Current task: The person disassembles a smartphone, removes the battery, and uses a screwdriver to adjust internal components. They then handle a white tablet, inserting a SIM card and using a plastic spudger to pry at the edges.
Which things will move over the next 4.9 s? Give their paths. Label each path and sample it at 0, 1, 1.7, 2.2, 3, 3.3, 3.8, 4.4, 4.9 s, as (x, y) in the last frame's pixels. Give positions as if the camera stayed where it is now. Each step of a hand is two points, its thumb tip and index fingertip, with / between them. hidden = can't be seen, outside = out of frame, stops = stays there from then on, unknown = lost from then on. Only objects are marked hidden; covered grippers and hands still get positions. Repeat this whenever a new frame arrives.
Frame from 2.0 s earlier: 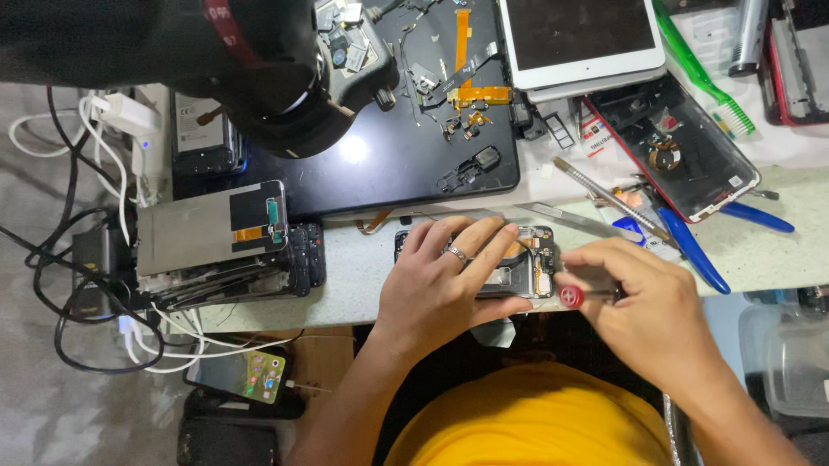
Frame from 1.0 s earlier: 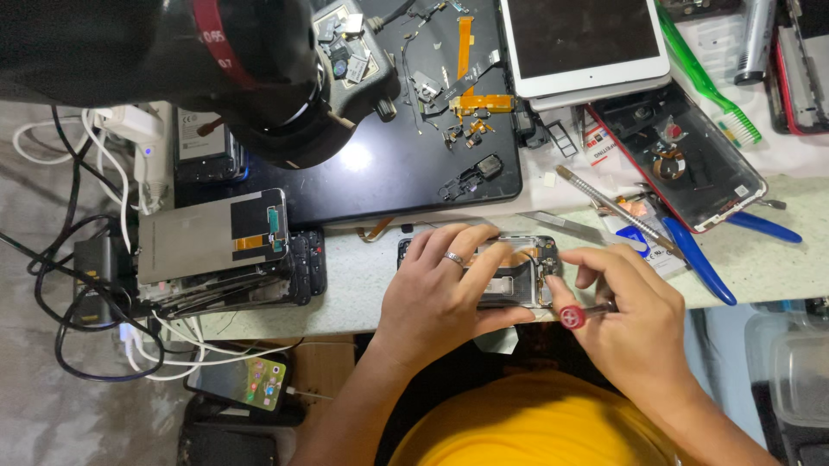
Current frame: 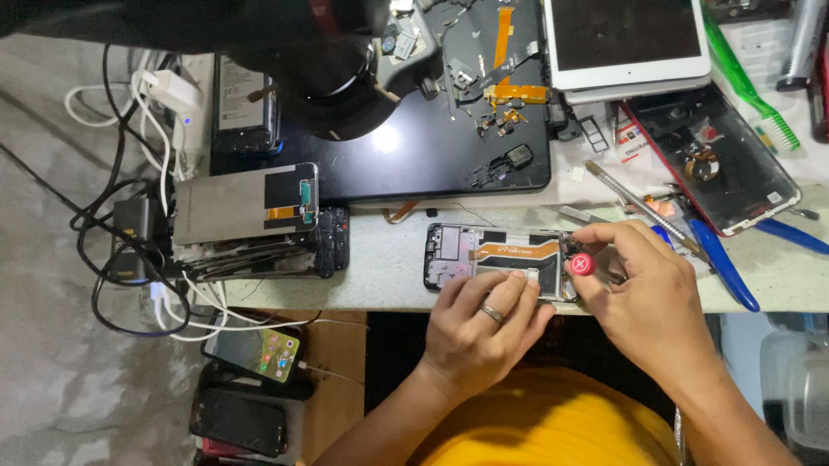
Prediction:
opened smartphone frame: (503, 263) (501, 267) (498, 264) (495, 267) (496, 273) (496, 273) (493, 271) (488, 274) (483, 278)
red-capped precision screwdriver: (588, 265) (578, 266) (569, 240) (604, 261) (589, 282) (584, 283) (582, 282) (504, 253) (489, 275)
left hand: (546, 307)/(533, 283) (537, 306)/(528, 288) (532, 305)/(527, 286) (503, 293)/(508, 279) (464, 268)/(457, 265) (464, 263)/(457, 265) (466, 266)/(469, 255) (456, 264)/(453, 234) (494, 315)/(452, 239)
right hand: (576, 266)/(584, 238) (569, 265)/(571, 230) (560, 236)/(558, 229) (580, 257)/(581, 244) (581, 278)/(574, 254) (582, 284)/(569, 252) (587, 280)/(568, 251) (502, 252)/(498, 240) (510, 261)/(490, 253)

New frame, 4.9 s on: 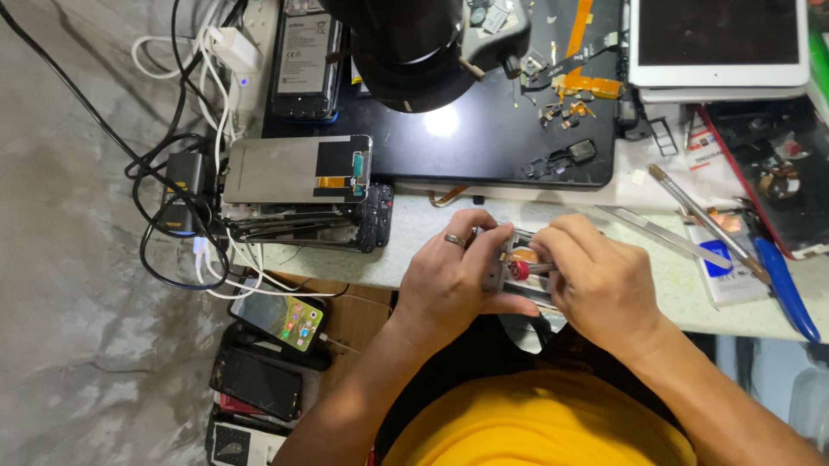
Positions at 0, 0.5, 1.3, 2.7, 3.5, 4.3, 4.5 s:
opened smartphone frame: (531, 272) (544, 276) (546, 268) (540, 259) stops
red-capped precision screwdriver: (544, 268) (639, 236) (650, 221) (665, 233) stops
left hand: (539, 310)/(504, 229) (539, 314)/(508, 234) (539, 315)/(506, 229) (530, 292)/(508, 226) (531, 289)/(509, 227) (529, 294)/(509, 231) (529, 297)/(514, 233)
right hand: (559, 258)/(542, 247) (634, 247)/(638, 224) (616, 225)/(613, 214) (560, 252)/(561, 218) (542, 233)/(537, 227) (558, 245)/(556, 244) (544, 247)/(549, 240)

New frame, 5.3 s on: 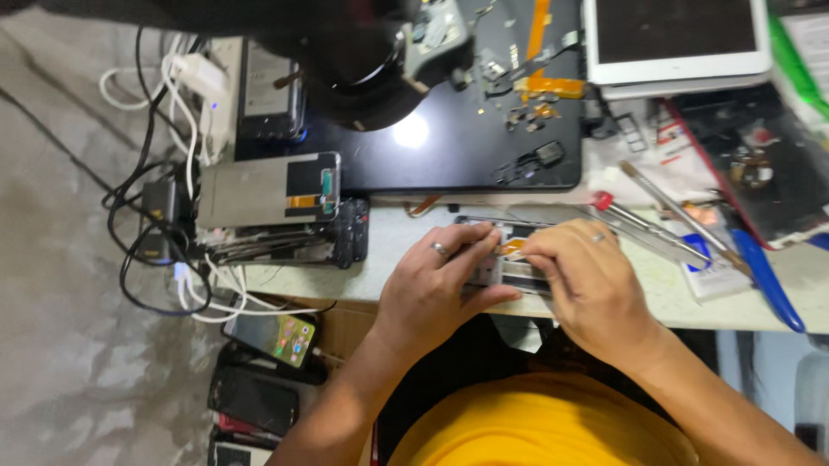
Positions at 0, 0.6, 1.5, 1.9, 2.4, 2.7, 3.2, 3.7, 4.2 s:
opened smartphone frame: (525, 256) (535, 264) (527, 269) (532, 276) (531, 276) (530, 279) (527, 281) (525, 279) (525, 272)
orange flex cable with small circuit board: (517, 245) (523, 252) (552, 266) stops
left hand: (514, 296)/(495, 234) (520, 302)/(499, 239) (515, 280)/(516, 278) (531, 283)/(536, 253) (533, 289)/(535, 283) (524, 292)/(529, 286) (528, 288)/(529, 284) (553, 300)/(532, 268) (558, 314)/(535, 279)
right hand: (534, 255)/(535, 250) (532, 276)/(528, 267) (543, 312)/(570, 259) (550, 321)/(587, 246) (546, 317)/(584, 237) (542, 319)/(584, 242) (544, 328)/(582, 241) (583, 267)/(585, 239) (572, 258)/(572, 249)

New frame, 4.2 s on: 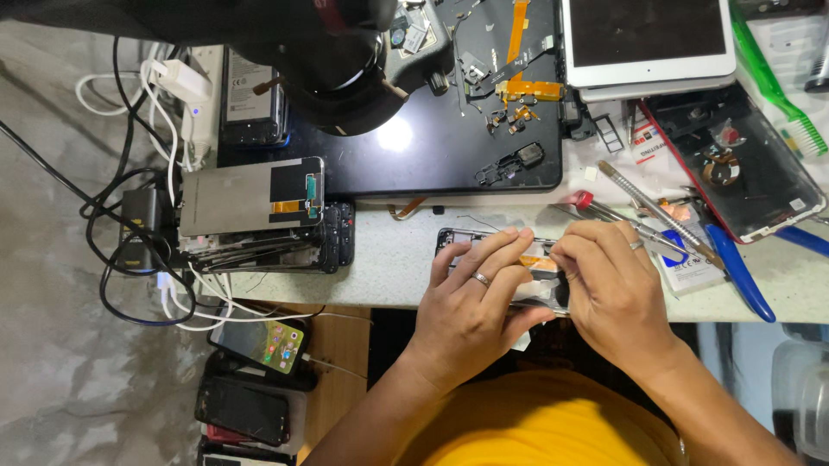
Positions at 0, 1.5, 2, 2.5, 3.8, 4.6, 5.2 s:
orange flex cable with small circuit board: (538, 263) (546, 258) (546, 258) (546, 258) (542, 264) (622, 235) (620, 269)
left hand: (550, 312)/(525, 278) (535, 309)/(523, 288) (474, 283)/(480, 264) (477, 273)/(496, 259) (489, 271)/(489, 260) (501, 270)/(499, 249) (502, 276)/(502, 270)
right hand: (561, 255)/(561, 246) (541, 325)/(541, 279) (534, 325)/(539, 285) (538, 319)/(524, 292) (593, 295)/(607, 273) (641, 258)/(650, 235) (654, 265)/(667, 266)

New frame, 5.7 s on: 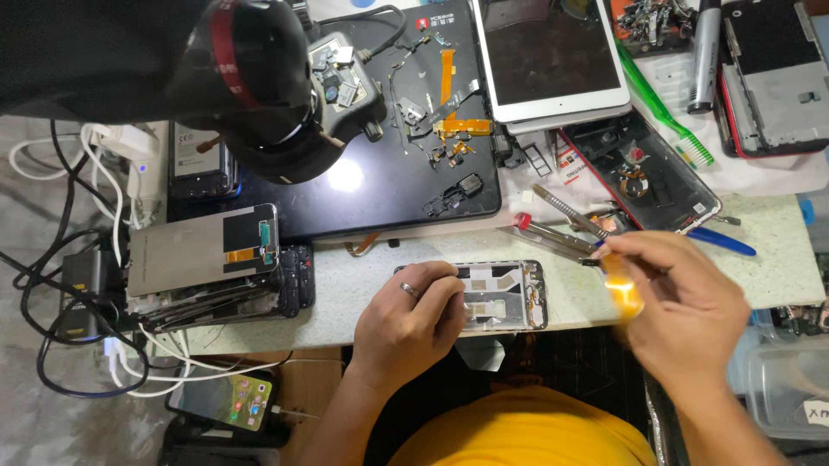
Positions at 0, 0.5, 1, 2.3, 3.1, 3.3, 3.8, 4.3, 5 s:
opened smartphone frame: (471, 298) (469, 300) (465, 298) (471, 294) (469, 292) (474, 283) (488, 286) (490, 289) (490, 293)
orange flex cable with small circuit board: (619, 282) (521, 46) (423, 39) (443, 74) stops
left hand: (457, 294)/(454, 287) (458, 294)/(456, 288) (456, 295)/(453, 286) (434, 332)/(419, 309) (433, 327)/(386, 269) (435, 322)/(395, 264) (432, 309)/(410, 279) (440, 314)/(414, 298) (434, 312)/(423, 295)
right hand: (620, 255)/(616, 241) (534, 86)/(543, 73) (429, 72)/(439, 72) (533, 334)/(553, 277) (525, 331)/(552, 272) (526, 331)/(560, 275) (548, 327)/(575, 278) (550, 333)/(576, 285) (539, 344)/(565, 282)

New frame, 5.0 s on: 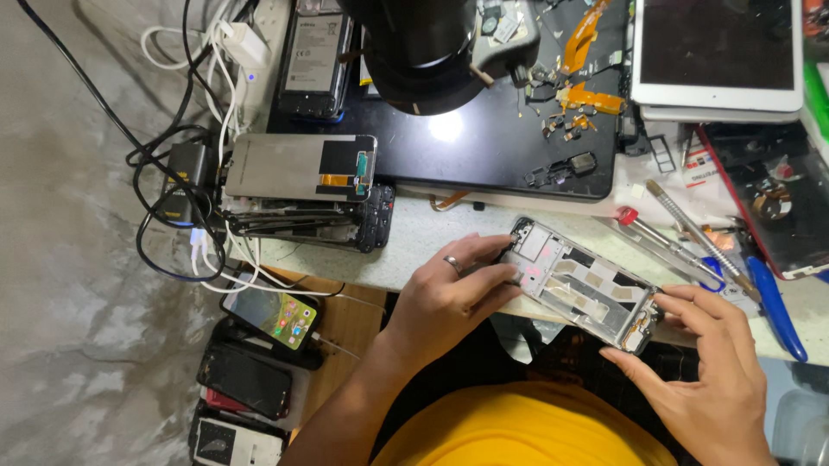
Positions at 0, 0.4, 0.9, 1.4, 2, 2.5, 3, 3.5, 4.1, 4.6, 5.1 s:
opened smartphone frame: (579, 285) (578, 284) (532, 288) (511, 280) (528, 252) (541, 253) stops
silver metal craft knife: (701, 239) (701, 239) (701, 239) (701, 239) (713, 223) (734, 309) (701, 346) (657, 360) (706, 337) (721, 321) (738, 293)
left hand: (517, 290)/(510, 270) (500, 264)/(493, 257) (529, 311)/(533, 298) (498, 274)/(492, 227) (526, 296)/(522, 212) (573, 299)/(586, 255) (574, 294)/(587, 255) (573, 292)/(586, 253) (573, 292)/(586, 253) (572, 291)/(588, 254) (571, 298)/(588, 261)
right hand: (612, 349)/(665, 294) (618, 346)/(672, 294) (554, 383)/(615, 326) (727, 283)/(720, 264) (717, 237)/(739, 232) (691, 293)/(700, 280) (657, 303)/(668, 290) (629, 313)/(645, 295) (651, 301)/(654, 287) (673, 299)/(662, 288) (681, 287)/(688, 272)

